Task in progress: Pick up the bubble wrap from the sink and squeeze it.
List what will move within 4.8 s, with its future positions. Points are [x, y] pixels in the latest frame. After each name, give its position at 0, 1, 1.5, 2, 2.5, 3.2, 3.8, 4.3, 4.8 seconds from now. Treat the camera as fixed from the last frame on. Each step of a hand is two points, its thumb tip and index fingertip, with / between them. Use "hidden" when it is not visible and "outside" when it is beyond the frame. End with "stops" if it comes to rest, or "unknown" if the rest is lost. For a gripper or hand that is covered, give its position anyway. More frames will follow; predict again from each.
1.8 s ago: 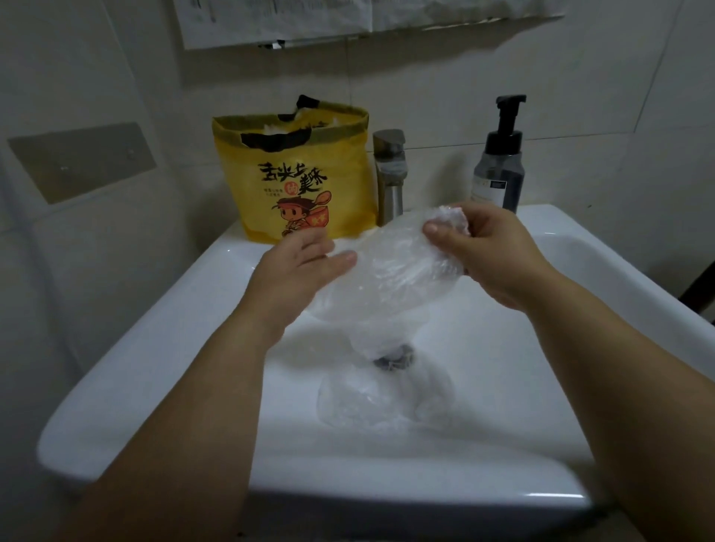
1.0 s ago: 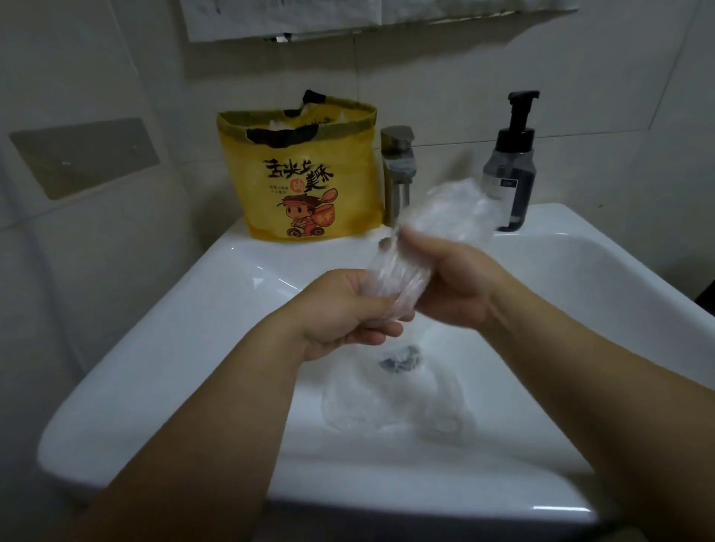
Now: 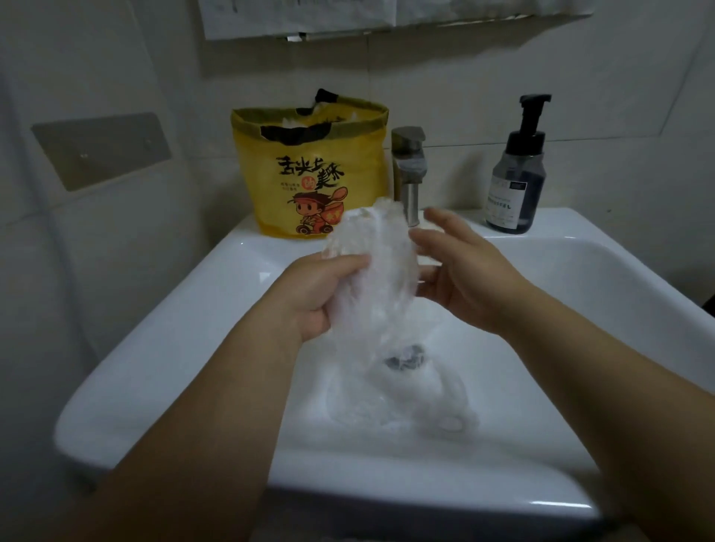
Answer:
clear crinkled plastic wrap: [372, 279] [397, 251] [375, 261] [394, 262] [401, 280] [391, 268] [397, 264] [364, 241] [373, 250]
left hand: [370, 261]/[376, 258] [384, 282]/[402, 245] [363, 243]/[370, 238] [371, 272]/[381, 254] [371, 279]/[389, 273] [387, 280]/[387, 250] [377, 255]/[377, 265] [396, 234]/[405, 246] [365, 223]/[364, 236]
right hand: [405, 238]/[407, 214] [395, 252]/[394, 252] [374, 266]/[373, 270] [414, 261]/[398, 250] [430, 248]/[420, 261] [411, 284]/[404, 238] [414, 251]/[412, 265] [396, 249]/[386, 272] [396, 251]/[387, 263]

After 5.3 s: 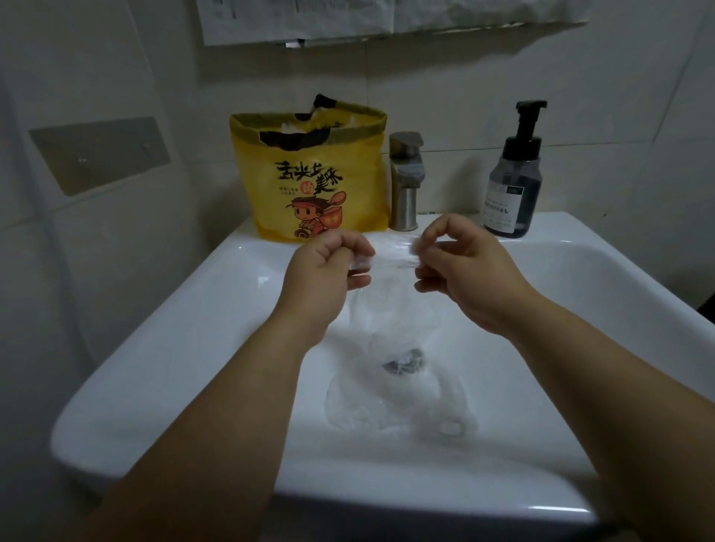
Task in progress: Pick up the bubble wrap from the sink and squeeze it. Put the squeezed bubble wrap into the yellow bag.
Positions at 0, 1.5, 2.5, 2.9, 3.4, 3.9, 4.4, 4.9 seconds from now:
clear crinkled plastic wrap: [391, 263] [378, 240] [343, 192] [315, 126] [276, 123] stops
left hand: [347, 247]/[370, 245] [365, 239]/[356, 222] [314, 161]/[322, 173] [287, 118]/[288, 120] [247, 114]/[259, 129] [231, 114]/[248, 122] [312, 201]/[320, 195] [385, 324]/[387, 326]
right hand: [416, 246]/[413, 243] [407, 248]/[397, 247] [371, 197]/[366, 217] [345, 116]/[340, 127] [279, 80]/[282, 91] [255, 94]/[263, 98] [372, 195]/[380, 212] [439, 430]/[428, 414]

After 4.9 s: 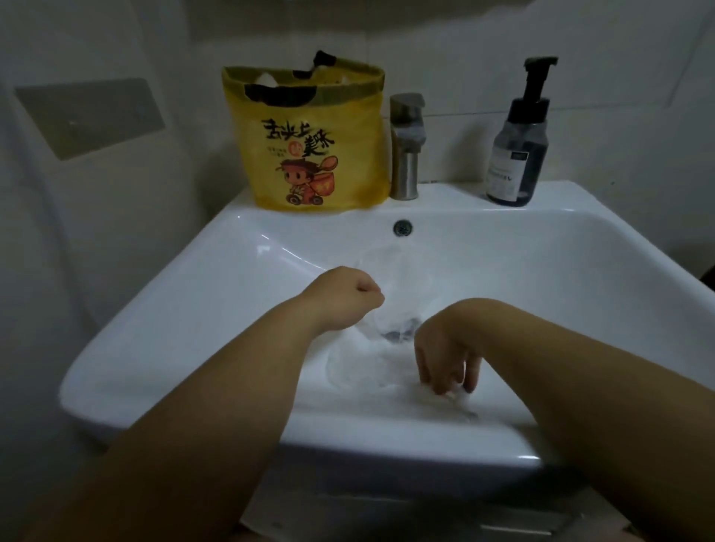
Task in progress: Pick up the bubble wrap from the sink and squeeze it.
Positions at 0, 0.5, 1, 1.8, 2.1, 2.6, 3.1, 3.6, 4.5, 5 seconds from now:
clear crinkled plastic wrap: [391, 374] [373, 272] [374, 258] [376, 253] [384, 268] [404, 305] [371, 234] [374, 238] [382, 234] [352, 221]
left hand: [383, 291]/[385, 293] [364, 251]/[358, 242] [342, 242]/[358, 224] [323, 211]/[330, 204] [352, 244]/[353, 224] [396, 252]/[401, 257] [307, 196]/[314, 203] [340, 231]/[332, 202] [357, 224]/[357, 241] [299, 205]/[304, 189]
right hand: [434, 393]/[424, 378] [411, 215]/[412, 220] [417, 210]/[413, 210] [423, 195]/[408, 210] [439, 176]/[422, 182] [401, 199]/[393, 213] [434, 198]/[442, 181] [420, 230]/[420, 195] [451, 182]/[441, 183] [405, 249]/[398, 244]

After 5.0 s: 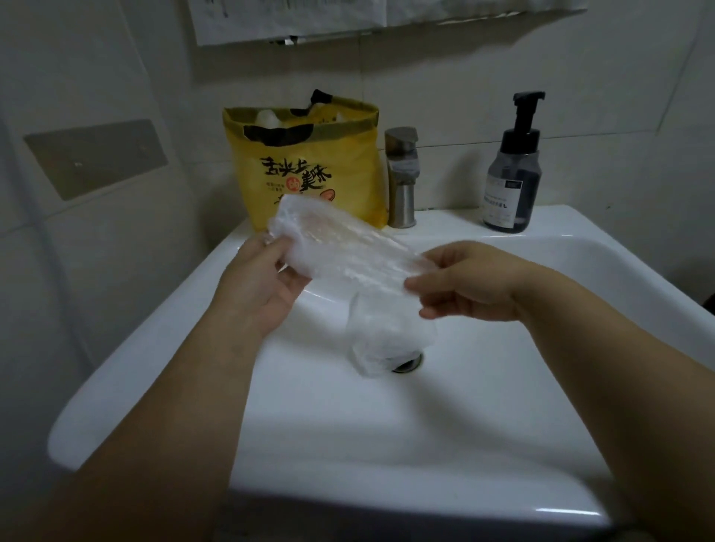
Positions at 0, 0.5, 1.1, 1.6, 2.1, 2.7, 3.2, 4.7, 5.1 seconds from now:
clear crinkled plastic wrap: [350, 251] [317, 248] [338, 252] [335, 274] [370, 276] [361, 272] [379, 261] [374, 260] [375, 268]
left hand: [296, 239]/[301, 222] [390, 248]/[405, 260] [311, 244]/[315, 233] [324, 274]/[337, 256] [347, 312]/[385, 266] [349, 247]/[354, 243] [350, 267]/[364, 246] [352, 257]/[353, 253] [349, 261]/[352, 261]
right hand: [402, 282]/[395, 276] [358, 284]/[354, 291] [385, 241]/[364, 261] [354, 308]/[334, 293] [361, 262]/[383, 251] [354, 268]/[368, 258] [397, 263]/[387, 247] [390, 257]/[385, 255] [397, 260]/[388, 264]

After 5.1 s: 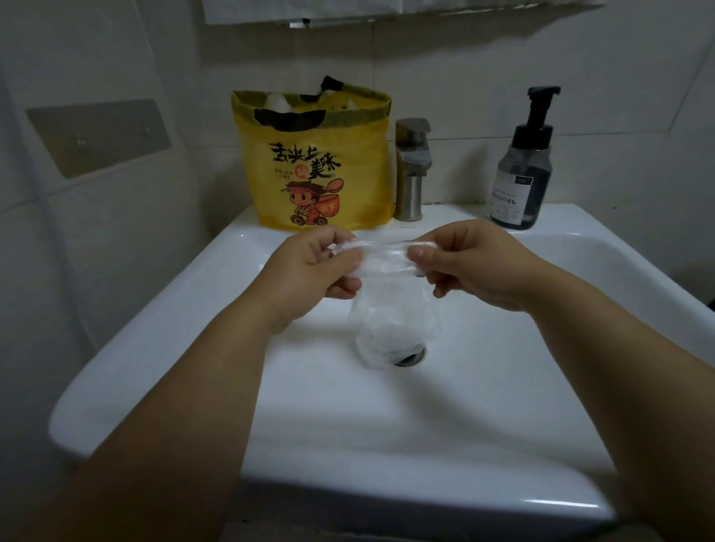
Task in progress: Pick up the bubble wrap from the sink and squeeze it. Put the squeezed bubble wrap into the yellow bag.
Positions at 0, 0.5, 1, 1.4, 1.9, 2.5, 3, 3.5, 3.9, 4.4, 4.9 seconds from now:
clear crinkled plastic wrap: [385, 258] [390, 247] [386, 254] [380, 272] [344, 234] [350, 249] [368, 222] [309, 89] [305, 103] [302, 106] hidden
left hand: [359, 251]/[362, 251] [357, 251]/[367, 239] [372, 263]/[363, 253] [373, 275]/[366, 258] [408, 225]/[415, 263] [346, 211]/[347, 238] [335, 195]/[351, 209] [271, 83]/[275, 93] [260, 120]/[278, 92] [264, 107]/[269, 93] [317, 226]/[313, 214]
right hand: [407, 251]/[398, 255] [421, 248]/[409, 237] [412, 257]/[412, 238] [399, 278]/[405, 294] [369, 247]/[375, 279] [371, 260]/[383, 288] [398, 229]/[397, 251] [347, 74]/[342, 92] [313, 67]/[324, 87] [283, 77]/[299, 90] [389, 234]/[393, 246]

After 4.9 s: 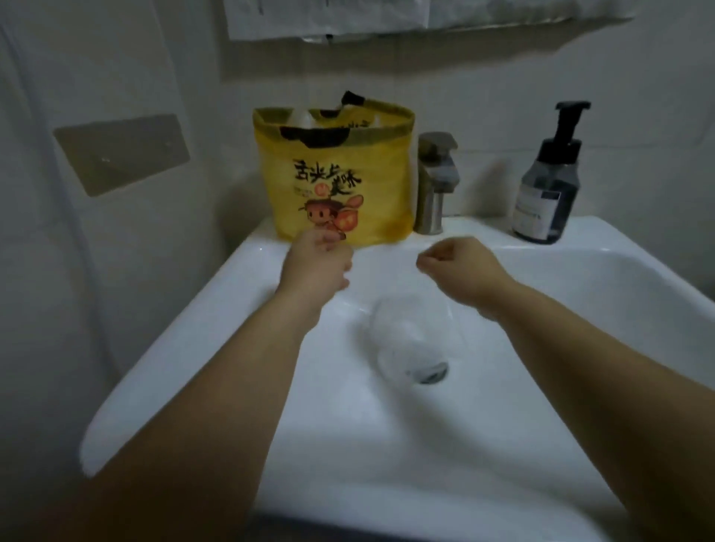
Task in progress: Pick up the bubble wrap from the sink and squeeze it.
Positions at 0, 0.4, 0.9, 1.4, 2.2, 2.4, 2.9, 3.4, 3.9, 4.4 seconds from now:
clear crinkled plastic wrap: [414, 338] [414, 325] [461, 266] [407, 292] [411, 329] [412, 340] [395, 331] [420, 301] [424, 334] [384, 319]
left hand: [343, 246]/[338, 233] [388, 298]/[370, 279] [415, 280]/[424, 266] [379, 264]/[375, 266] [411, 297]/[411, 284] [425, 320]/[425, 295] [406, 275]/[400, 278] [385, 272]/[374, 269] [436, 321]/[425, 261] [368, 239]/[373, 258]
right hand: [416, 254]/[418, 265] [414, 286]/[415, 293] [516, 211]/[469, 224] [444, 280]/[440, 280] [456, 291]/[450, 274] [488, 279]/[487, 264] [420, 287]/[408, 286] [478, 234]/[468, 255] [445, 250]/[442, 262] [410, 288]/[398, 296]

